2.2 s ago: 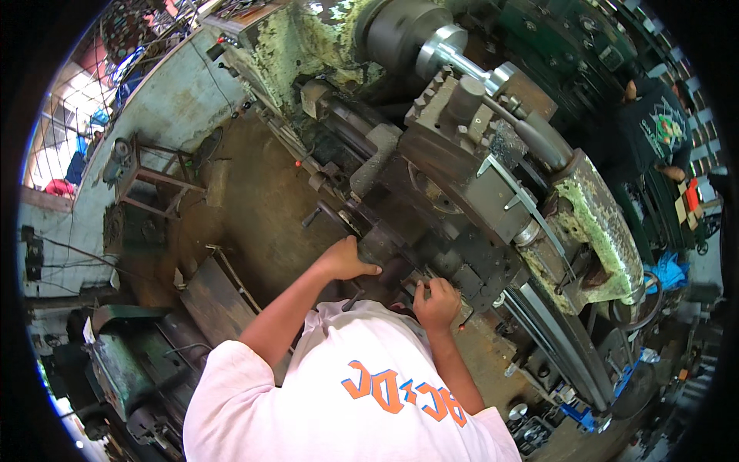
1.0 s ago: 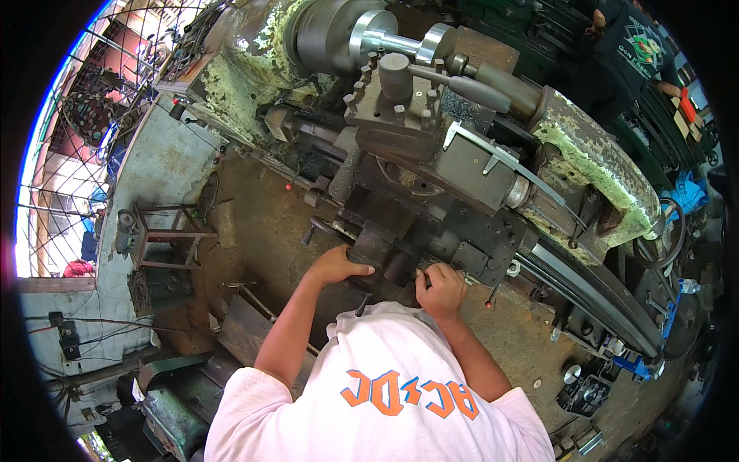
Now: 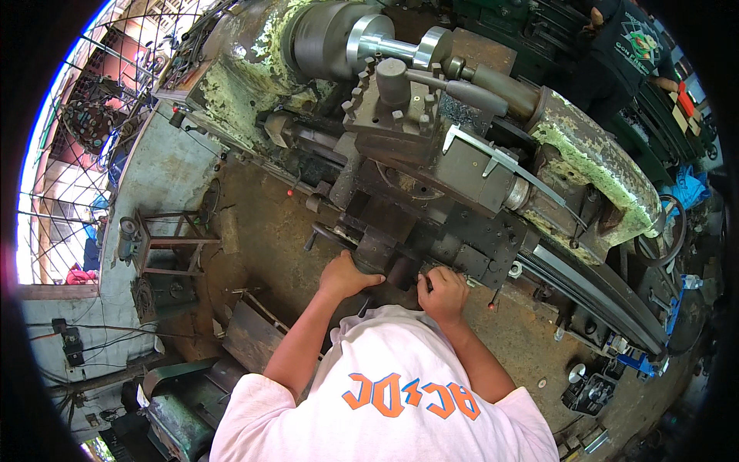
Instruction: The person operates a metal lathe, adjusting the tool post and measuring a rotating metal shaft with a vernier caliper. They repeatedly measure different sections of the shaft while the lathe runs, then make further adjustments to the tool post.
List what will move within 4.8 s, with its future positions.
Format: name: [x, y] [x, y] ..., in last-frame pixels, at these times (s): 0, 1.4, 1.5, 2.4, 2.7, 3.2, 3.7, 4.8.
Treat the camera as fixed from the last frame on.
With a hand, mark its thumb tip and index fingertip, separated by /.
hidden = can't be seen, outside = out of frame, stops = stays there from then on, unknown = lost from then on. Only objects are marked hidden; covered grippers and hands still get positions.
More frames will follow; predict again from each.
left hand: [380, 281]/[347, 259] [364, 271]/[367, 259] [365, 271]/[367, 259] [373, 278]/[360, 258] [377, 279]/[355, 256] [380, 281]/[352, 257] [383, 282]/[348, 253] [363, 279]/[367, 264]

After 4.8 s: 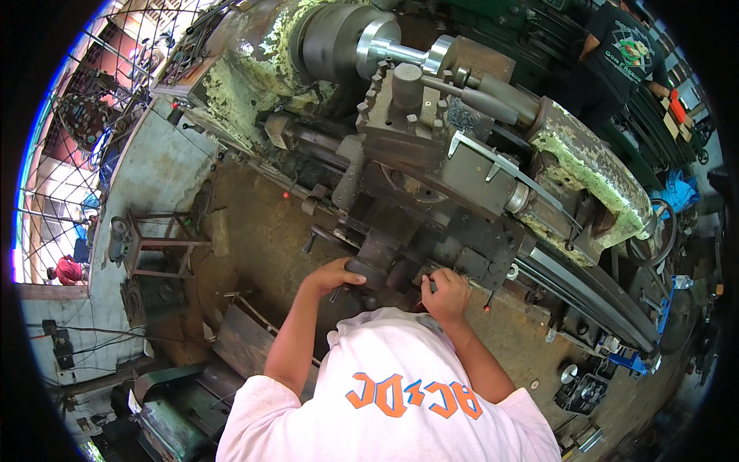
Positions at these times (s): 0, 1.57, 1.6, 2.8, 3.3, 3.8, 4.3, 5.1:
left hand: [364, 282]/[366, 266] [378, 290]/[351, 264] [379, 290]/[351, 264] [370, 273]/[366, 265] [370, 270]/[363, 262] [375, 275]/[366, 264] [379, 279]/[357, 263] [386, 282]/[349, 259]

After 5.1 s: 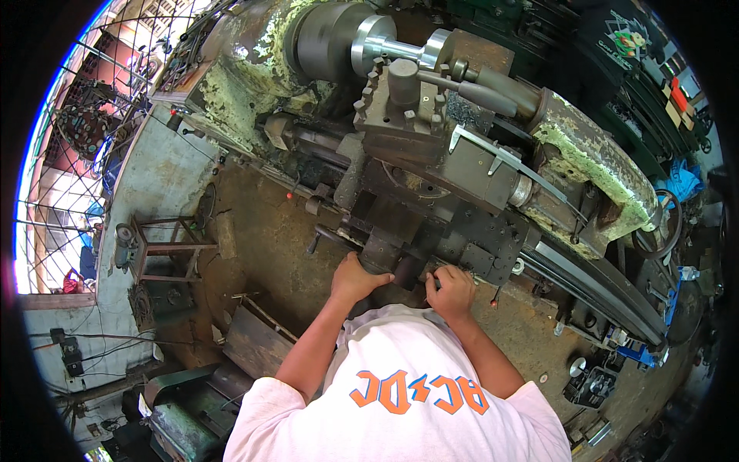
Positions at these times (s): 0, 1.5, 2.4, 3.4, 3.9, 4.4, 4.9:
left hand: [390, 280]/[354, 257] [377, 276]/[373, 265] [385, 280]/[360, 264] [391, 282]/[352, 261] [366, 272]/[366, 260] [371, 275]/[368, 262] [375, 279]/[363, 261]

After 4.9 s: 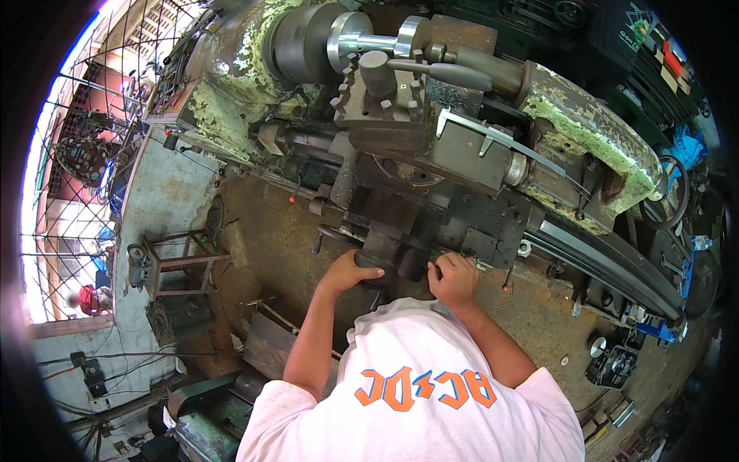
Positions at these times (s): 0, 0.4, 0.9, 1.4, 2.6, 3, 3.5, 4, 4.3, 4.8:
left hand: [379, 273]/[367, 257] [385, 276]/[363, 258] [389, 277]/[357, 258] [393, 278]/[355, 255] [369, 262]/[372, 256] [374, 262]/[368, 254] [380, 267]/[372, 256] [385, 269]/[371, 259] [387, 270]/[364, 257] [391, 272]/[359, 255]

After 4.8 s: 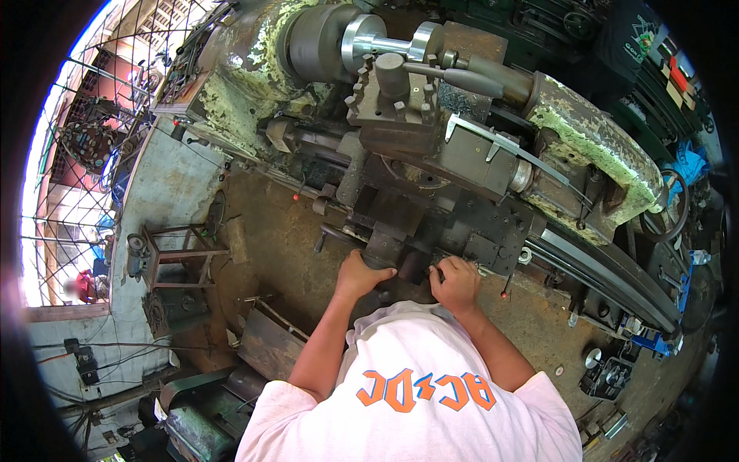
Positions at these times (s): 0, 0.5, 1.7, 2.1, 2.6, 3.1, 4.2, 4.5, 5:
round metal cross-slide handwheel with crank: [379, 270] [380, 269] [373, 285] [374, 284] [373, 284] hidden [374, 281] stops
black feed lever with red knob: [445, 274] [461, 284] stops
left hand: [393, 273]/[361, 256] [395, 273]/[356, 252] [362, 280]/[375, 272] stops
right hand: [434, 269]/[442, 271] [406, 302]/[406, 292] [444, 295]/[437, 295] [446, 295]/[438, 296] [446, 289]/[440, 290] stops

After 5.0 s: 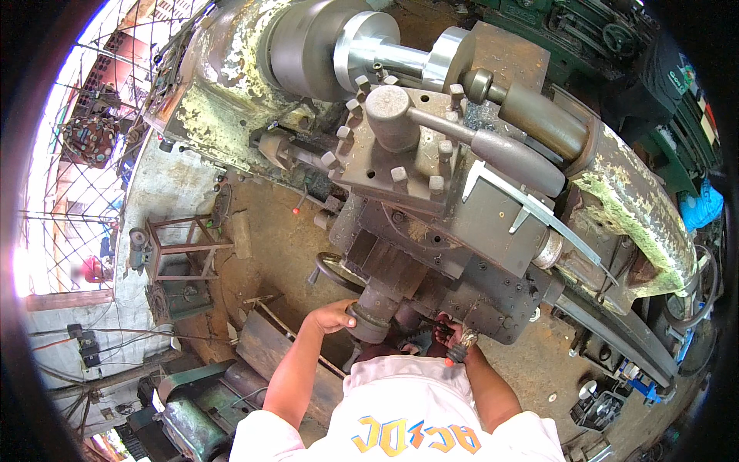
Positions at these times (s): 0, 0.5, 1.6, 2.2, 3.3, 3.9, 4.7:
left hand: [353, 325]/[375, 305] [357, 327]/[374, 305] [365, 327]/[372, 307] [368, 323]/[361, 302] [376, 325]/[361, 302] [362, 352]/[367, 327] [373, 336]/[369, 332]
right hand: [446, 319]/[442, 321] [461, 326]/[453, 329] [447, 366]/[456, 373] [445, 364]/[456, 370] [445, 355]/[461, 365] [447, 353]/[465, 363] [460, 353]/[458, 357]

